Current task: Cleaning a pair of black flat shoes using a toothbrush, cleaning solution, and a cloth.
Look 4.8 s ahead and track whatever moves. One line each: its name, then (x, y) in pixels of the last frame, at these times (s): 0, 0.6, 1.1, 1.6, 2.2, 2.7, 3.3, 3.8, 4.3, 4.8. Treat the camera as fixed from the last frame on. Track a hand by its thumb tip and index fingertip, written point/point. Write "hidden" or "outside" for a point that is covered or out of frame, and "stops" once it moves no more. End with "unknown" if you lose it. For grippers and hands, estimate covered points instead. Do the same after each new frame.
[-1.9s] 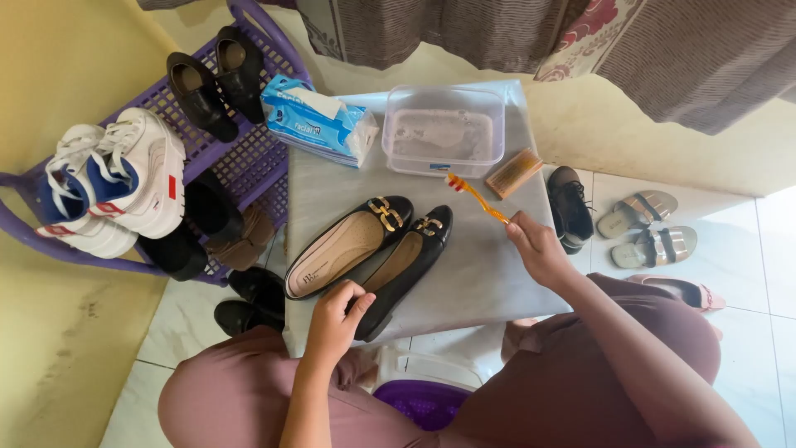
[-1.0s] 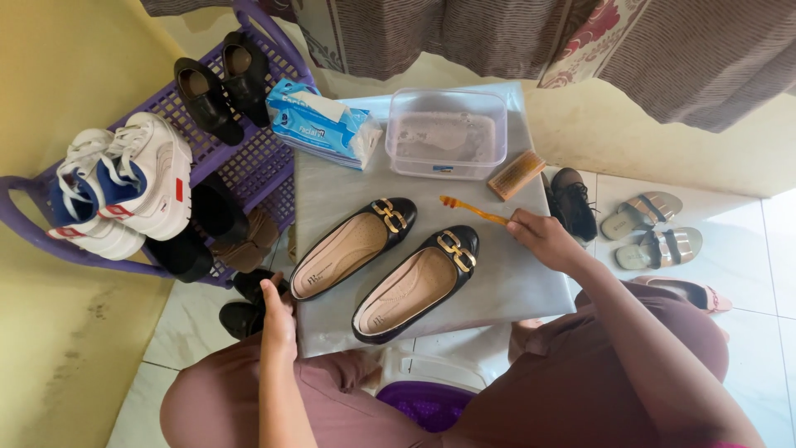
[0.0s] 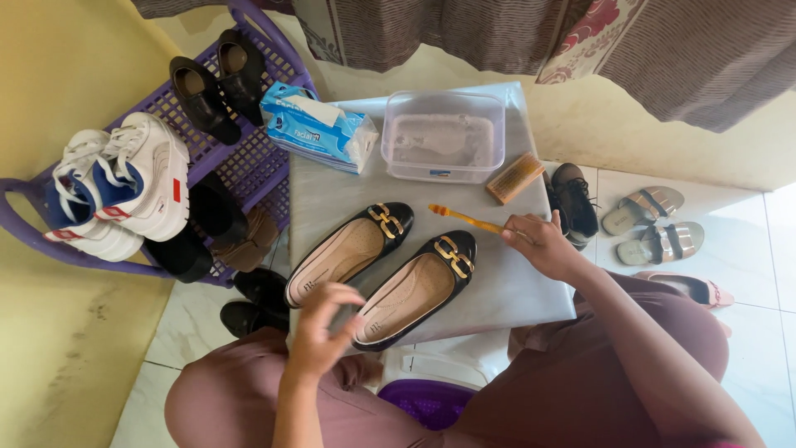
orange toothbrush: (478, 223) (486, 220) (473, 253) (470, 242) (477, 235) (478, 239) (478, 238) (469, 283) (478, 250) (475, 265)
black flat shoe with gold buckle: (415, 290) (408, 274) (410, 270) (414, 283) (415, 281) (419, 270) stops
left hand: (365, 317)/(363, 307) (379, 304)/(373, 304) (381, 304)/(378, 305) (383, 317)/(376, 323) (382, 306)/(387, 303) (393, 302)/(412, 297) stops
right hand: (507, 233)/(510, 243) (521, 225)/(517, 243) (501, 250)/(494, 253) (501, 243)/(494, 245) (505, 234)/(500, 236) (508, 248)/(505, 249) (508, 251)/(504, 251) (496, 285)/(494, 291) (502, 260)/(502, 261) (501, 269)/(501, 275)

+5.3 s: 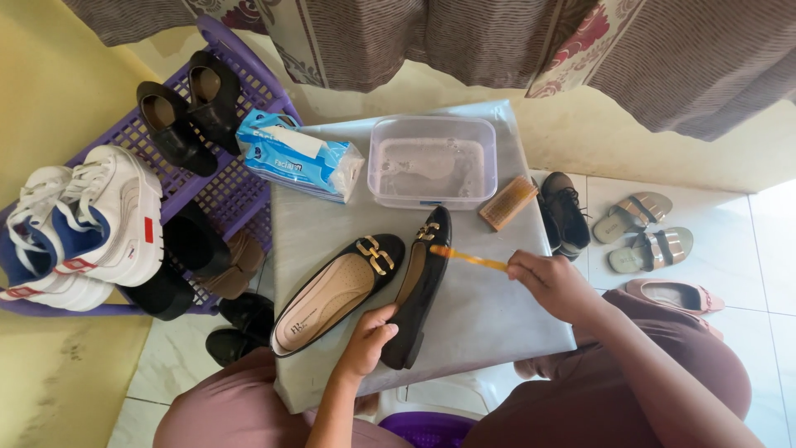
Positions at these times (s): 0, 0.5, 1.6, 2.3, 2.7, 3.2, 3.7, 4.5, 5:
orange toothbrush: (485, 263) (483, 262) (466, 288) (462, 301) (471, 287) (486, 271) (484, 282) (496, 268) (492, 273)
right hand: (514, 271)/(514, 275) (513, 272)/(512, 275) (490, 284)/(498, 284) (488, 295)/(493, 292) (505, 291)/(499, 277) (528, 256)/(515, 258) (521, 266)/(509, 268) (536, 251)/(527, 254) (532, 257)/(520, 259)

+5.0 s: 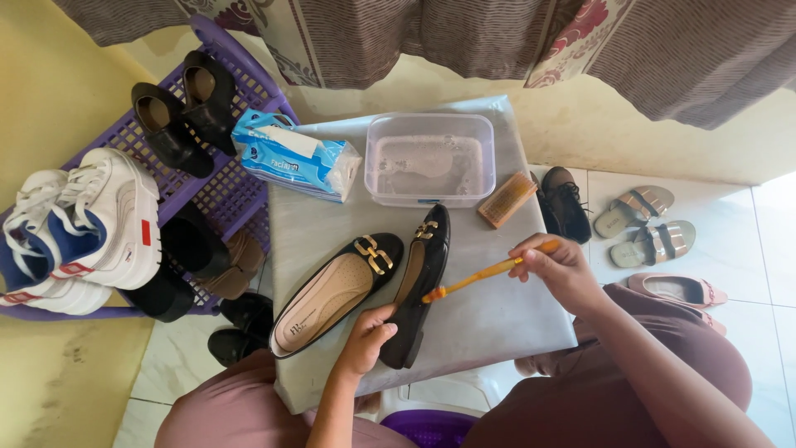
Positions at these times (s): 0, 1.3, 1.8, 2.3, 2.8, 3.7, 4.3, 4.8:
orange toothbrush: (489, 271) (499, 257) (501, 255) (510, 243) (504, 238) (497, 251) (498, 259) (496, 245)
right hand: (528, 254)/(516, 257) (540, 241)/(528, 242) (543, 239)/(530, 241) (555, 232)/(542, 232) (549, 235)/(537, 234) (538, 240)/(526, 240) (538, 239)/(527, 242) (542, 235)/(530, 235)

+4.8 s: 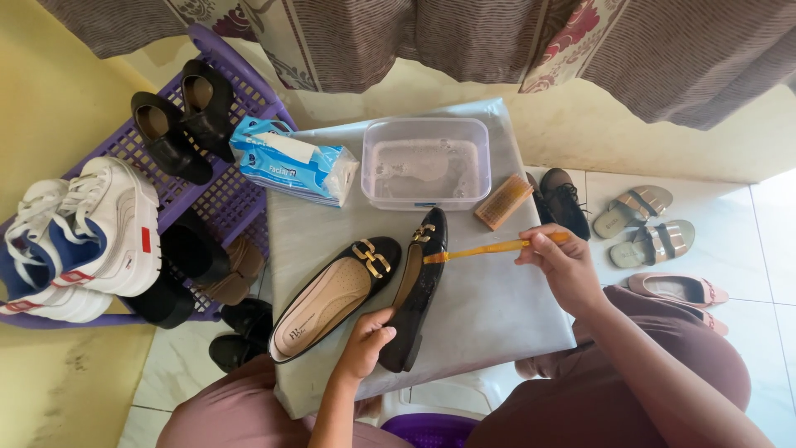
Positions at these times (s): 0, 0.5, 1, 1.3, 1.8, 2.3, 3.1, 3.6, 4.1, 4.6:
orange toothbrush: (495, 248) (490, 259) (489, 255) (489, 256) (493, 258) (488, 268) (479, 280) (480, 272) (480, 278) (477, 289)
right hand: (541, 237)/(529, 237) (533, 244)/(521, 245) (531, 243)/(518, 244) (531, 244)/(517, 243) (532, 246)/(520, 244) (525, 256)/(517, 254) (516, 288)/(487, 277) (506, 275)/(493, 269) (506, 281)/(492, 276) (505, 288)/(490, 285)

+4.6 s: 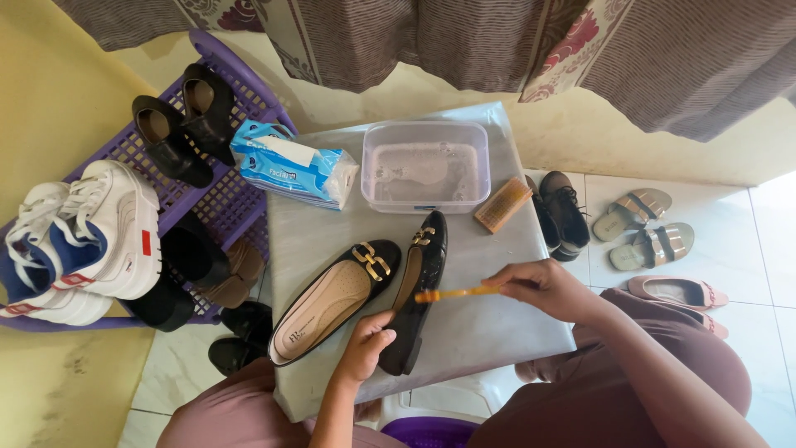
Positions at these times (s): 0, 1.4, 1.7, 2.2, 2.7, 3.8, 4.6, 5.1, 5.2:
orange toothbrush: (476, 291) (479, 274) (479, 278) (478, 284) (485, 265) (476, 292) (476, 282) (481, 268) (475, 283)
right hand: (504, 291)/(489, 287) (508, 278)/(493, 269) (506, 282)/(491, 272) (504, 288)/(493, 283) (514, 271)/(500, 262) (506, 295)/(489, 288) (505, 285)/(500, 284) (510, 275)/(508, 280) (506, 290)/(502, 295)

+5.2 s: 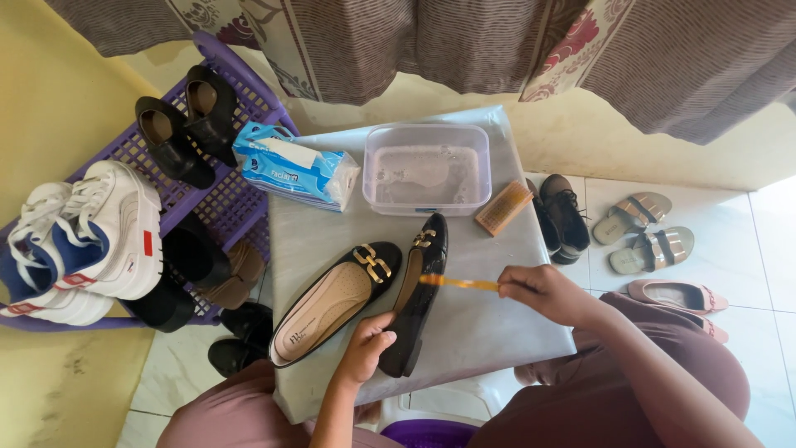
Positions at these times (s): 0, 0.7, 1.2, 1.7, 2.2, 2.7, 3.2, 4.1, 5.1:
right hand: (507, 293)/(503, 297) (506, 295)/(503, 302) (504, 297)/(502, 302) (507, 280)/(506, 285) (502, 303)/(503, 310) (509, 291)/(508, 297) (509, 286)/(508, 292) (511, 288)/(510, 294) (508, 296)/(496, 282)

